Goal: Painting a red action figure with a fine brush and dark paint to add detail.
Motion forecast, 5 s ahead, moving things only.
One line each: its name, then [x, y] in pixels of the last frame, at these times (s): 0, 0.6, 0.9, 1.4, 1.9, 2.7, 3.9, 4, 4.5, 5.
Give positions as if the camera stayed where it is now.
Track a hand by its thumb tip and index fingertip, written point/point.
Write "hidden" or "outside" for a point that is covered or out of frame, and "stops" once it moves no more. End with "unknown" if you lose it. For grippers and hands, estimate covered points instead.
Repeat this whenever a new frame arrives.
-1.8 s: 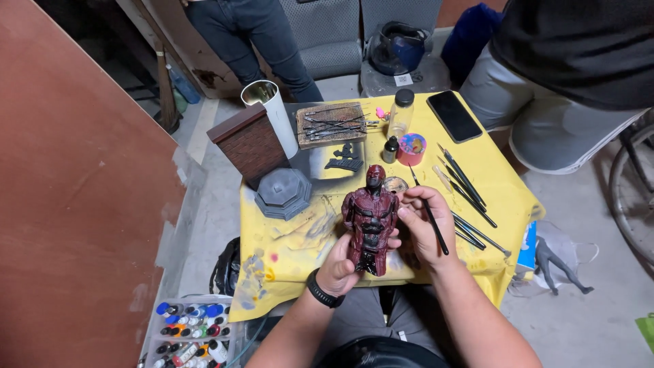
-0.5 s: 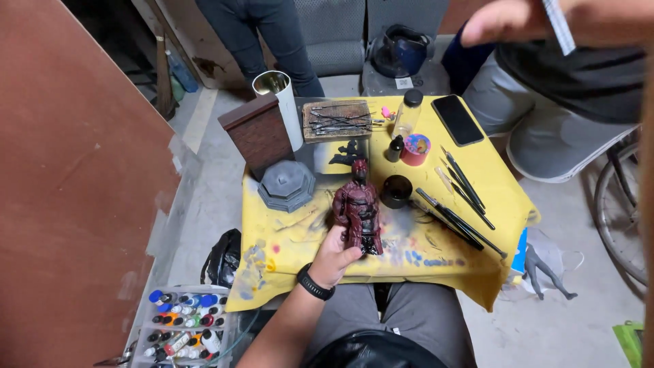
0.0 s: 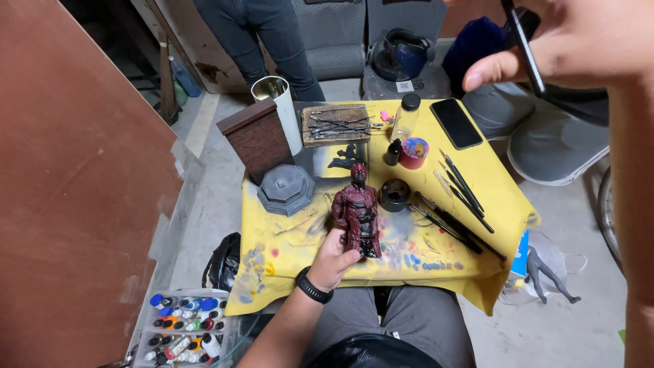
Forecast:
dark red action figure: [357, 214] [357, 211] [357, 211] [355, 210] [354, 207] [345, 180] [343, 153] [343, 154] [346, 159] [346, 164]
fine paintbrush with long black handle: [540, 36] [526, 50] [534, 56] [539, 47] [522, 106] [466, 197] [441, 185] [437, 185] [450, 193] [404, 201]
left hand: [360, 251]/[362, 216] [361, 250]/[362, 218] [361, 251]/[359, 220] [358, 248]/[360, 218] [354, 247]/[357, 223] [364, 220]/[352, 182] [362, 193]/[346, 159] [362, 195]/[347, 161] [365, 195]/[352, 171] [371, 198]/[354, 168]

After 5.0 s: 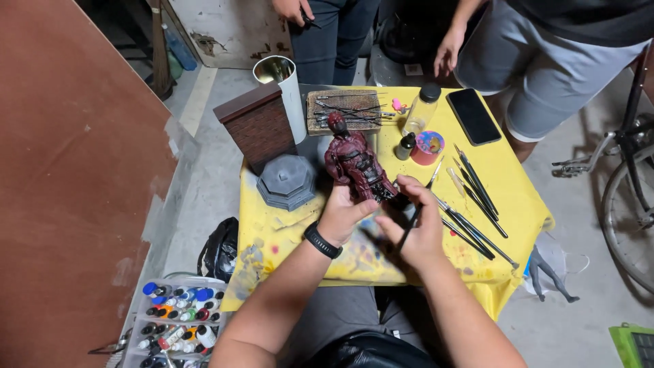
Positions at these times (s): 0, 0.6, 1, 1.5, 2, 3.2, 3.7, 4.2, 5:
dark red action figure: [357, 163] [366, 181] [378, 203] [377, 213] [367, 194] [365, 150] [361, 148] [361, 148] [364, 142]
fine paintbrush with long black handle: [419, 208] [422, 223] [441, 226] [445, 218] [524, 164] [439, 202] [434, 186] [427, 196] [437, 197]
left hand: [382, 200]/[364, 166] [386, 219]/[370, 177] [335, 202]/[361, 182] [348, 213]/[373, 200] [337, 198]/[359, 179] [341, 158]/[354, 140] [339, 156]/[348, 138] [349, 161]/[346, 130] [363, 179]/[339, 130]
right hand: [378, 216]/[410, 188] [377, 223]/[415, 206] [397, 239]/[431, 207] [408, 240]/[430, 194] [468, 210]/[486, 153] [372, 232]/[419, 188] [438, 186]/[417, 163] [404, 192]/[406, 183] [412, 194]/[412, 187]

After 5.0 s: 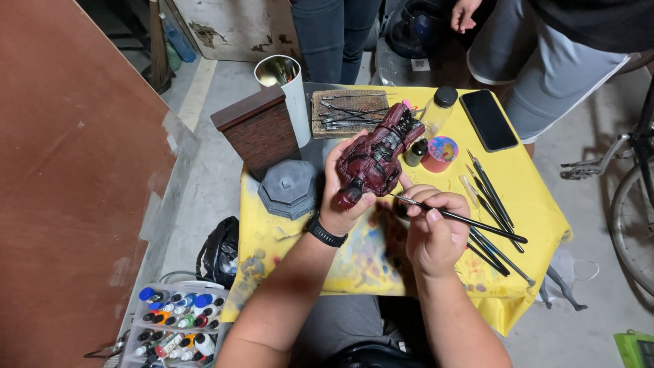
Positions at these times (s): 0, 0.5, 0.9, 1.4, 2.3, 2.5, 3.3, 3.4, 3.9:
dark red action figure: [377, 153] [381, 159] [383, 160] [386, 166] stops
fine paintbrush with long black handle: [458, 218] [480, 219] [480, 219] [482, 214] [480, 223] stops
left hand: [376, 195]/[349, 139] [384, 202]/[352, 144] [389, 203]/[353, 145] [395, 211]/[356, 153] stops
right hand: [430, 213]/[430, 204] [439, 211]/[440, 205] [439, 212]/[441, 206] [445, 212]/[446, 205] [439, 215]/[440, 211] [437, 214]/[438, 210] stops

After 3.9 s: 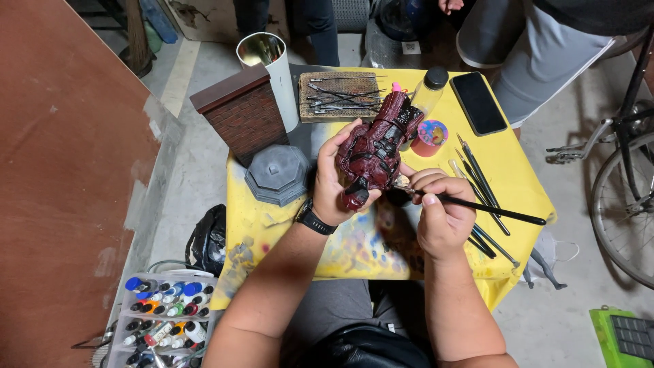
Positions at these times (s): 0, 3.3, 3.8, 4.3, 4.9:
dark red action figure: [376, 149] [362, 135] stops
fine paintbrush with long black handle: [469, 204] hidden outside [596, 115] [625, 119]
left hand: [386, 192]/[350, 132] [365, 161]/[338, 121] stops

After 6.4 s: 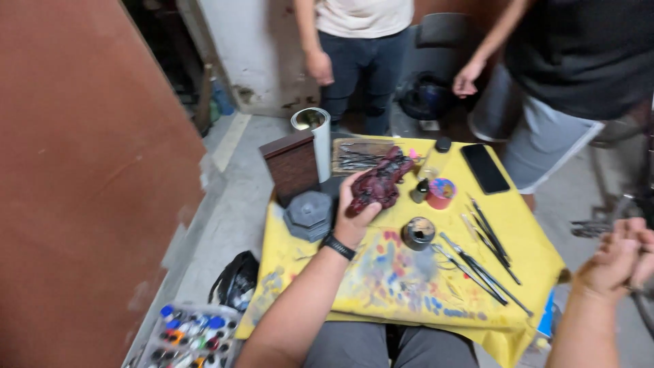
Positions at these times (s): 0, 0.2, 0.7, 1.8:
fine paintbrush with long black handle: [634, 261] [616, 265] outside [485, 233]
right hand: [627, 243]/[633, 226] [607, 253]/[621, 247] [643, 241]/outside [494, 222]/[469, 203]

